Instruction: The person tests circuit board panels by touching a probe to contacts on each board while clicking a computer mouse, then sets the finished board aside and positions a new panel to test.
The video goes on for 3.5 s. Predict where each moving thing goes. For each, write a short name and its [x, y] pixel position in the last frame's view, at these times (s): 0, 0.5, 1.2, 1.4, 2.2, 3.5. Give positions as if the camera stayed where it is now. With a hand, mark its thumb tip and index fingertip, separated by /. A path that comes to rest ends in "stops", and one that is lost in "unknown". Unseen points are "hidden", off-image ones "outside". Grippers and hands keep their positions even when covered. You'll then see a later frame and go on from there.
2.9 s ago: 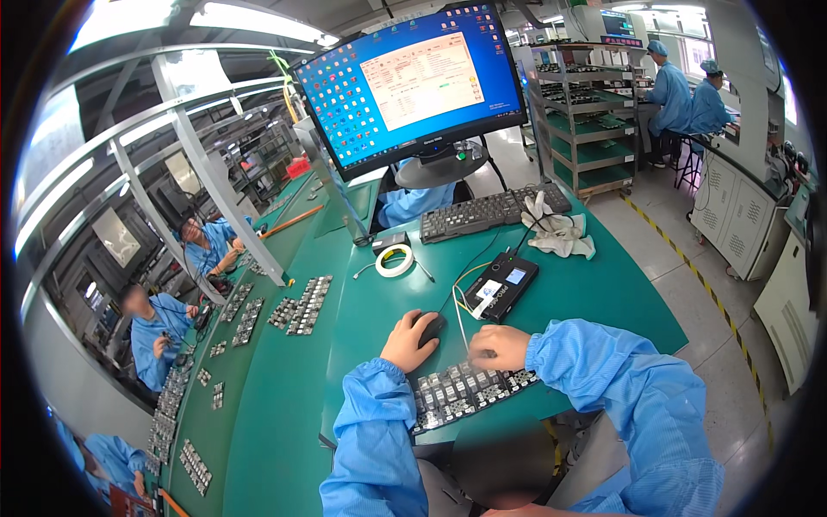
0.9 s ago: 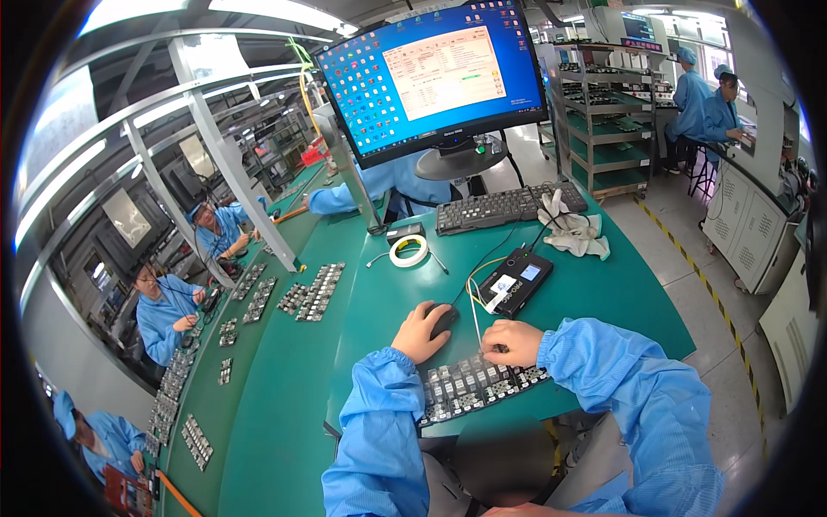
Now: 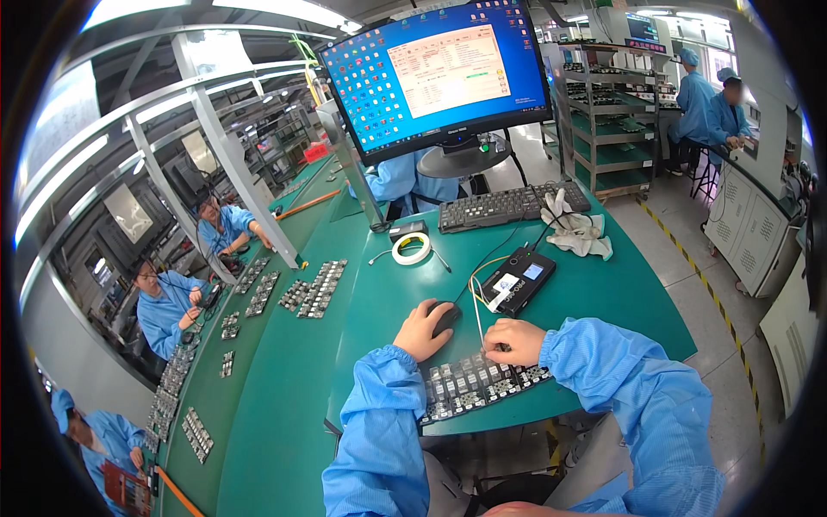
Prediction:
test probe with white cable: [485, 349] [484, 349] [484, 349] [484, 348] hidden [458, 359]

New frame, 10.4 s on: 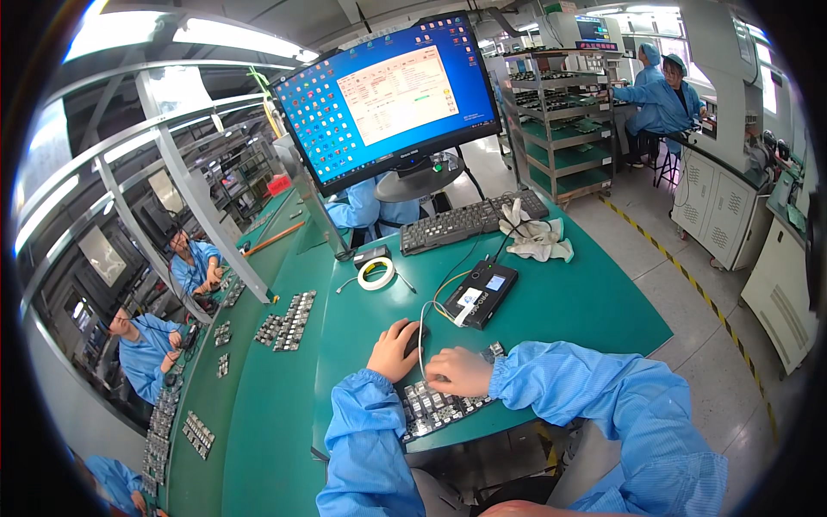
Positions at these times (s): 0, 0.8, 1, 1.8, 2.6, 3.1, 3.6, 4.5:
test probe with white cable: [424, 376] [425, 377] [425, 376] hidden [424, 377] [424, 377] [424, 376] [453, 357]

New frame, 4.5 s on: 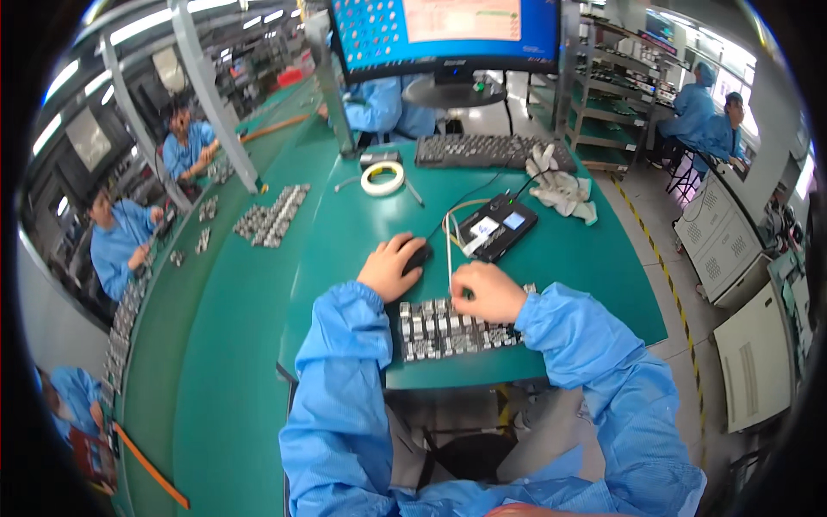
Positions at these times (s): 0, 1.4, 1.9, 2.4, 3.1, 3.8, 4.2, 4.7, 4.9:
test probe with white cable: [452, 292] [414, 306] [407, 309] [404, 302] stops
right hand: [453, 303]/[460, 298] [416, 311]/[425, 308] [410, 319]/[417, 313] stops

